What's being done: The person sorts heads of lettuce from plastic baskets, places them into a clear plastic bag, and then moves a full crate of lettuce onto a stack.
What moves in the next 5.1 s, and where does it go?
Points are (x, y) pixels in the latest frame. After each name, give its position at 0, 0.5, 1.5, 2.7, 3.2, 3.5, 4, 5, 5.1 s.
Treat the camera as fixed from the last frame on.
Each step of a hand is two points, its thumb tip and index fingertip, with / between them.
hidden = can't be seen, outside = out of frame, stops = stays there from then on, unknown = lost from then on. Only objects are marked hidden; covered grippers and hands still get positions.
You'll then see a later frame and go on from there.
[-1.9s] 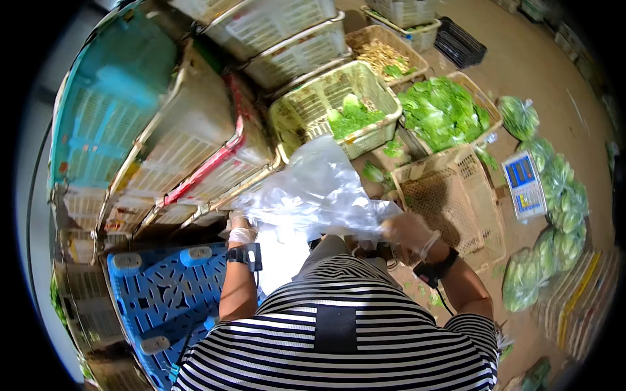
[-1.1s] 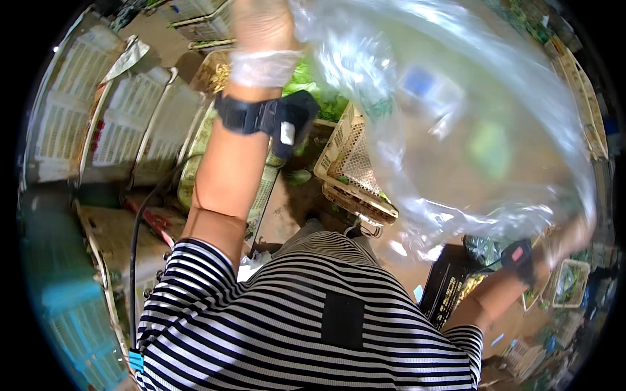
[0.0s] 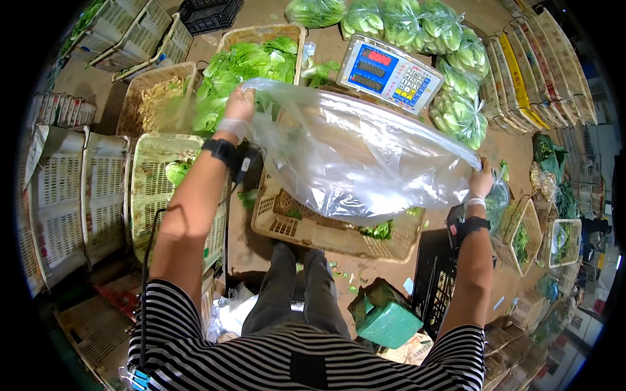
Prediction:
clear plastic bag: (357, 156) (347, 167) (340, 179) (378, 159) stops
head of lettuce: (182, 171) (182, 171) (182, 171) (182, 171) (189, 189) (179, 175) (152, 174) (103, 198) (101, 197)
left hand: (254, 87)/(260, 88) (253, 140)/(255, 141) (319, 241)/(322, 228) (138, 172)/(142, 163) (185, 177)/(181, 180) (180, 176)/(171, 174) (153, 193)/(149, 183) (128, 199)/(142, 178) (124, 200)/(136, 179)
right hand: (476, 164)/(481, 156) (439, 184)/(435, 176) (382, 163)/(385, 160) (207, 166)/(207, 152) (205, 165)/(207, 155) (206, 164)/(209, 154) (167, 162)/(166, 171) (126, 218)/(127, 206) (128, 218)/(127, 207)

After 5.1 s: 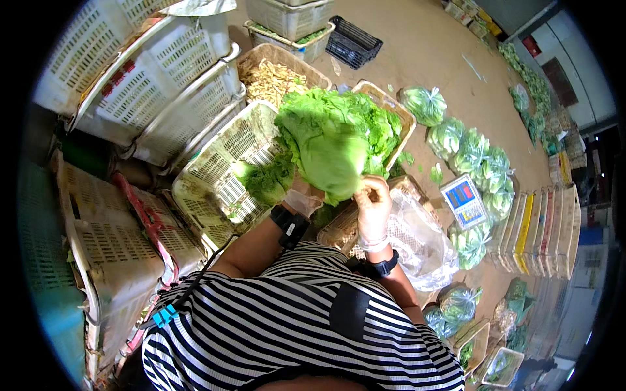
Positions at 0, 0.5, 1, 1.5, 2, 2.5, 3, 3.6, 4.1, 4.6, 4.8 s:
clear plastic bag: (421, 240) (421, 240) (421, 240) (421, 240) (400, 243) (409, 247) stops
head of lettuce: (323, 147) (279, 89) (367, 143) (414, 216) (408, 251) (414, 249) stops
head of lettuce: (254, 176) (254, 176) (254, 176) (254, 176) (254, 176) (254, 176) (248, 179) (250, 153) (311, 177) (320, 202) (316, 191)
lettuce leaf: hidden hidden hidden hidden hidden hidden hidden hidden hidden (377, 186) (383, 139)
left hand: (306, 158)/(329, 155) (263, 117)/(293, 100) (309, 122)/(348, 124) (376, 235)/(386, 219) (356, 254)/(354, 254) (304, 193)/(302, 187) (237, 173)/(225, 178) (230, 155)/(234, 152) (311, 166)/(313, 143) (320, 183)/(335, 159) (303, 161)/(319, 145)
right hand: (355, 188)/(360, 182) (390, 131)/(409, 114) (388, 202)/(408, 178) (439, 252)/(433, 236) (435, 254)/(426, 251) (349, 186)/(362, 174) (306, 170)/(312, 162) (309, 173)/(312, 166) (314, 161)/(320, 148) (353, 161)/(349, 160) (395, 108)/(405, 97)

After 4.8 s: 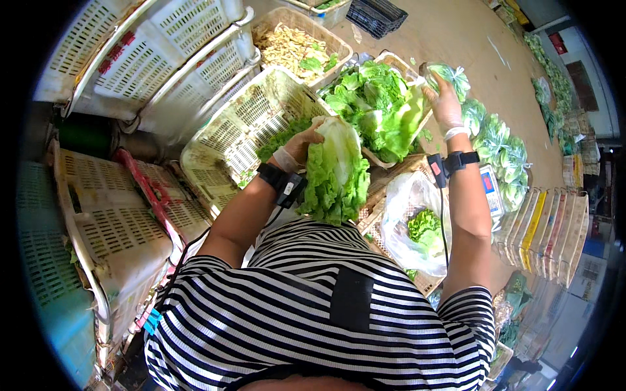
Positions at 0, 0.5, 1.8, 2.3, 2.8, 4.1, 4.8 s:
head of lettuce: (335, 171) (363, 179) (394, 154) (415, 167) (390, 154) (416, 217) hidden
left hand: (322, 138)/(340, 120) (358, 156)/(370, 137) (383, 136)/(411, 148) (411, 167)/(410, 152) (380, 141)/(392, 146) (241, 201)/(231, 193) (292, 184)/(289, 178)
right hand: (424, 86)/(434, 74) (384, 136)/(387, 139) (438, 174)/(425, 160) (415, 194)/(424, 189) (382, 231)/(380, 222) (420, 184)/(427, 177) (319, 148)/(324, 143)

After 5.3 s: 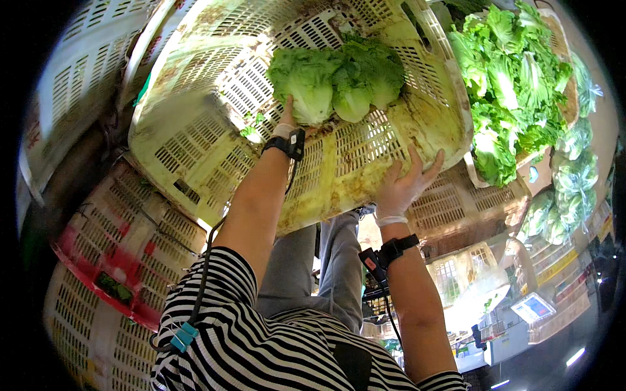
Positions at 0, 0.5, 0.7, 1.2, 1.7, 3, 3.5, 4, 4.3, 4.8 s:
head of lettuce: (305, 85) (310, 136) (378, 314) (444, 387) outside outside (464, 380) (474, 366) (494, 375) (461, 380)
left hand: (287, 94)/(297, 110) (265, 136)/(307, 127) (323, 273)/(336, 212) (416, 387)/(435, 361) (435, 362)/(453, 355) (406, 385)/(427, 353) outside/(447, 371) (397, 365)/(445, 372) (420, 340)/(465, 323) outside/(459, 379)
right hand: (401, 160)/(413, 148) (385, 181)/(419, 160) (338, 288)/(327, 283) (477, 388)/(482, 373) outside outside (482, 385)/(498, 369) outside outside outside/(487, 387)

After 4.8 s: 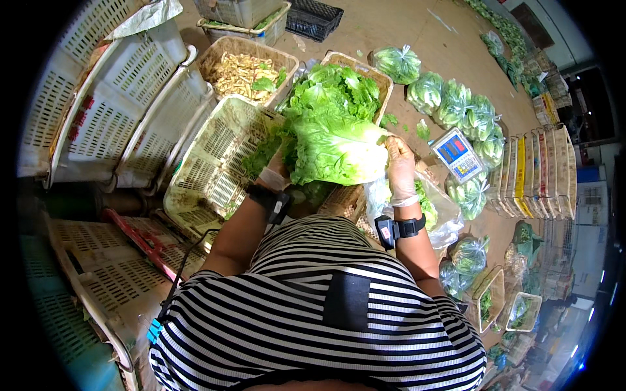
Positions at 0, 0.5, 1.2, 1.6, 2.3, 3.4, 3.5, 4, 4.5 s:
clear plastic bag: (421, 207) (421, 207) (421, 207) (421, 207) (414, 219) (399, 215) (400, 214) (401, 211) (400, 203)
head of lettuce: (335, 150) (323, 150) (317, 164) (354, 188) (403, 203) (396, 197) (396, 197) (399, 198) hidden
left hand: (290, 138)/(306, 137) (271, 146)/(291, 140) (279, 157)/(297, 156) (311, 186)/(311, 156) (391, 187)/(394, 190) (365, 252)/(368, 249) (367, 251)/(369, 248) (377, 244)/(374, 244) (379, 221)/(382, 213)
right hand: (385, 141)/(378, 144) (367, 148)/(368, 145) (350, 156)/(351, 128) (408, 181)/(394, 178) (403, 250)/(405, 257) (389, 240)/(387, 226) (388, 232)/(388, 222) (392, 204)/(390, 182) (391, 184)/(394, 171)

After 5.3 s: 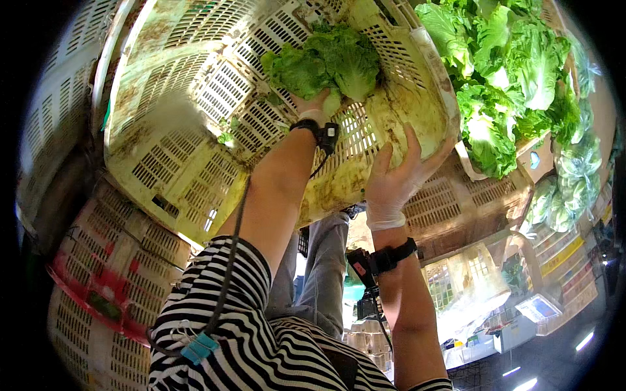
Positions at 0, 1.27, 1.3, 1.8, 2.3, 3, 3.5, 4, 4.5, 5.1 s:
clear plastic bag: (474, 303) (474, 303) (474, 303) (474, 303) (474, 303) (474, 303) (474, 303) (474, 303) (474, 303) (463, 297)
head of lettuce: (303, 74) hidden hidden hidden hidden outside outside outside outside (463, 314)
left hand: (325, 91)/(294, 93) outside outside unknown
right hand: (393, 145)/(411, 126) outside outside outside unknown

